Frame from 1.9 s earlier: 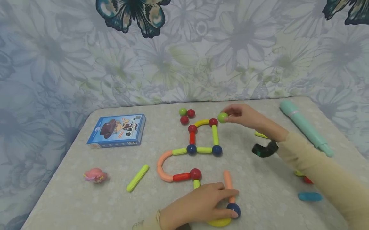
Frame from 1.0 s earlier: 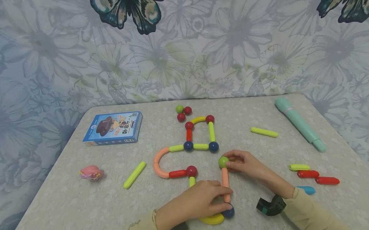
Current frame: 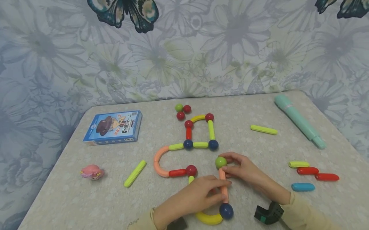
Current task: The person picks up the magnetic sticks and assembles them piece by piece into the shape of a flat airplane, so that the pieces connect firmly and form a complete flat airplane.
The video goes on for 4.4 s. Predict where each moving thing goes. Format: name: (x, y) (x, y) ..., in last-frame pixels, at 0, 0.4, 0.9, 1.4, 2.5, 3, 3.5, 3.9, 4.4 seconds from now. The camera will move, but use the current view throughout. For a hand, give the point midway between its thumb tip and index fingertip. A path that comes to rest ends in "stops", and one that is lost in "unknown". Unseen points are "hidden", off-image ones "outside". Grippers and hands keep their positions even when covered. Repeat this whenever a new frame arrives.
short blue magnetic stick: (303, 187) (303, 187) (303, 187) (303, 187) (207, 162) (208, 166) (207, 168) stops
left hand: (224, 191) (222, 189) (223, 187) (222, 186) (213, 187) (188, 169) (188, 169) (188, 170) (195, 168)
right hand: (216, 162) (213, 158) (208, 148) (270, 159) (200, 164) (201, 168) (202, 168) (212, 167) (211, 166)

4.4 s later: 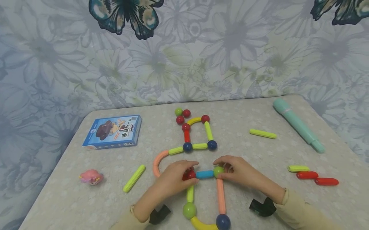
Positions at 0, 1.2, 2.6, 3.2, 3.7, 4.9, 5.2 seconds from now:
long lime magnetic stick: (263, 134) (261, 133) (238, 163) stops
left hand: (194, 173) (200, 175) (201, 174) (201, 174) (201, 175) (149, 160) (136, 174)
right hand: (210, 171) (259, 135) (241, 154) (239, 158) (236, 160) (214, 179) (214, 180)

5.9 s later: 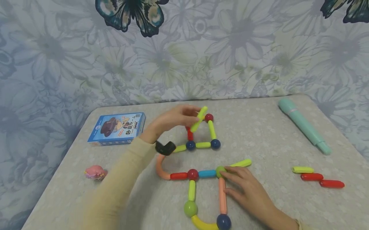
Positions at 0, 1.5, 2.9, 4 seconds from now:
long lime magnetic stick: (199, 119) (234, 142) (232, 149) (232, 149)
left hand: (196, 118) (228, 142) (177, 115) (180, 117)
right hand: (217, 182) (241, 160) (240, 154) (240, 154)

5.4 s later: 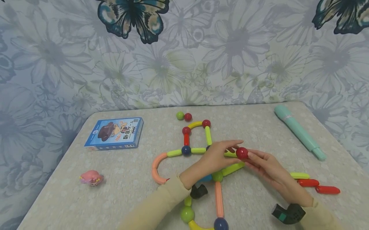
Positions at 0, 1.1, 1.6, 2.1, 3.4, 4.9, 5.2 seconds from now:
red magnetic ball: (242, 153) (250, 157) (250, 157) (249, 157) (246, 154) stops
left hand: (236, 153) (227, 169) (221, 151) (220, 153) (219, 150) (205, 172) (207, 172)
right hand: (242, 152) (248, 155) (248, 155) (248, 155) (245, 153) (263, 154) (295, 168)

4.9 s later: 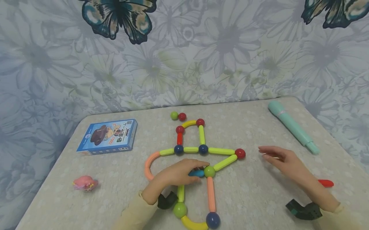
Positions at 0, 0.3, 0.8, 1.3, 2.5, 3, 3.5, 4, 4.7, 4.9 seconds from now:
short lime magnetic stick: (294, 171) (294, 171) (290, 169) (273, 154) (254, 159) stops
short red magnetic stick: (301, 178) (301, 178) (301, 178) (301, 178) (301, 178) (299, 176) (275, 153) (247, 145) (247, 148) (247, 149)
left hand: (200, 172) (202, 172) (216, 167) (218, 166) (229, 155) stops
right hand: (258, 152) (289, 164) (288, 168) (272, 153) (252, 159) (287, 172) (266, 150) (244, 140) (244, 145) (244, 145)

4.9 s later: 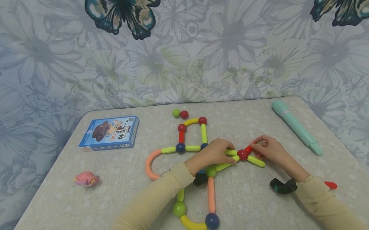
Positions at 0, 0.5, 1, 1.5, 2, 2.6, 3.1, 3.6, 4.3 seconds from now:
green magnetic ball: (176, 113) (176, 113) (176, 113) (178, 113) (201, 104) (254, 130) (273, 155) (274, 160) (272, 160)
right hand: (247, 144) (254, 163) (254, 162) (254, 158) (254, 158) (256, 158) (258, 160) (257, 160) (264, 150)

